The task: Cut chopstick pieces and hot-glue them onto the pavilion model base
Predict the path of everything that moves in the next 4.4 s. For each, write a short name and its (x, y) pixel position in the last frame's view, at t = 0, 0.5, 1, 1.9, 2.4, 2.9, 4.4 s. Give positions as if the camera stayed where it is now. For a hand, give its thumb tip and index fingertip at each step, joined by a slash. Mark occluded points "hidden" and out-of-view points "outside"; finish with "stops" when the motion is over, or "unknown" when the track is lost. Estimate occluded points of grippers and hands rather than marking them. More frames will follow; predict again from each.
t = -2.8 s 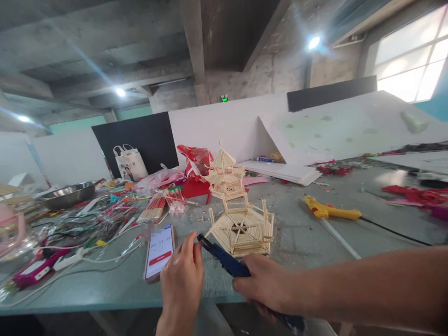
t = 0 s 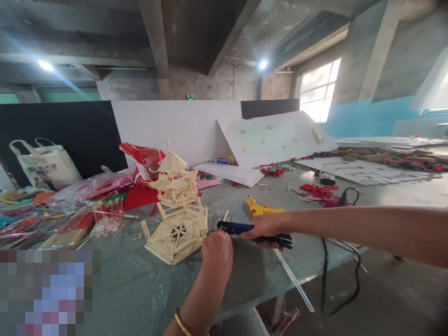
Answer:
blue-handled cutters: (252, 232) (242, 217) (215, 200) (222, 208) stops
wooden chopstick piece: (220, 229) (236, 246) (197, 242) (132, 234) (138, 234) hidden hidden
left hand: (217, 239)/(221, 243) (224, 255)/(230, 261) (167, 254)/(169, 256) (137, 237)/(137, 243) (141, 243)/(141, 244) unknown
right hand: (240, 240)/(259, 242) (233, 212)/(241, 227) (213, 205)/(215, 204) (207, 228)/(203, 229) (210, 249)/(205, 247) (215, 281)/(209, 279) (216, 274)/(211, 278)

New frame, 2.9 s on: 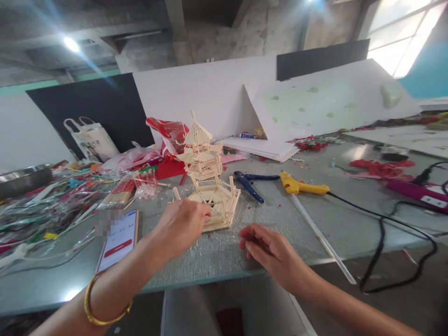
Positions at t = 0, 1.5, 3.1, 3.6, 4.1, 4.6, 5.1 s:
wooden chopstick piece: hidden hidden (245, 232) (248, 241) (252, 250) (253, 250) (258, 254)
yellow hot glue gun: (300, 186) (300, 186) (300, 186) (298, 182) (306, 197) (335, 247) (326, 251)
right hand: (248, 246)/(241, 244) (249, 241)/(243, 243) (329, 200)/(313, 193) (295, 191)/(299, 189) unknown

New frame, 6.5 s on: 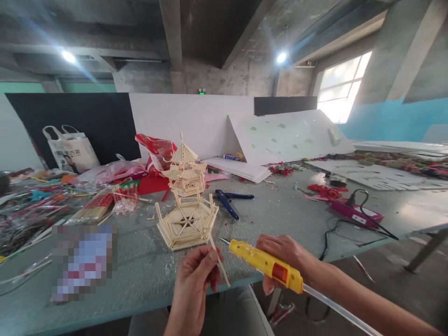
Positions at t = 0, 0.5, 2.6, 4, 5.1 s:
wooden chopstick piece: (220, 261) (202, 242) hidden hidden (192, 234)
yellow hot glue gun: (267, 264) (275, 285) hidden (267, 202) (267, 202)
left hand: (217, 251)/(219, 257) (199, 239)/(198, 239) (186, 234)/(187, 246) (186, 236)/(188, 248) (184, 228)/(188, 233)
right hand: (263, 296)/(266, 267) (273, 329)/(271, 289) unknown

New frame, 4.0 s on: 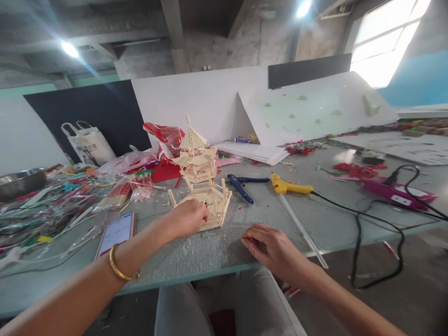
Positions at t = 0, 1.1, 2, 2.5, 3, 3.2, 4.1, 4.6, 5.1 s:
wooden chopstick piece: hidden (207, 220) (197, 222) (198, 223) (197, 223) (197, 223) (210, 222) stops
left hand: (201, 221)/(203, 232) (197, 214)/(202, 219) (182, 231)/(187, 226) (183, 230)/(188, 227) (184, 230)/(188, 228) (183, 231)/(187, 228) (204, 227)/(209, 226) stops
right hand: (245, 241)/(245, 247) (244, 239)/(241, 244) (203, 230)/(197, 228) (204, 229)/(199, 230) (203, 227)/(195, 226) (201, 227)/(195, 230) (234, 228)/(225, 223) (232, 230)/(224, 226) (232, 231)/(223, 226)

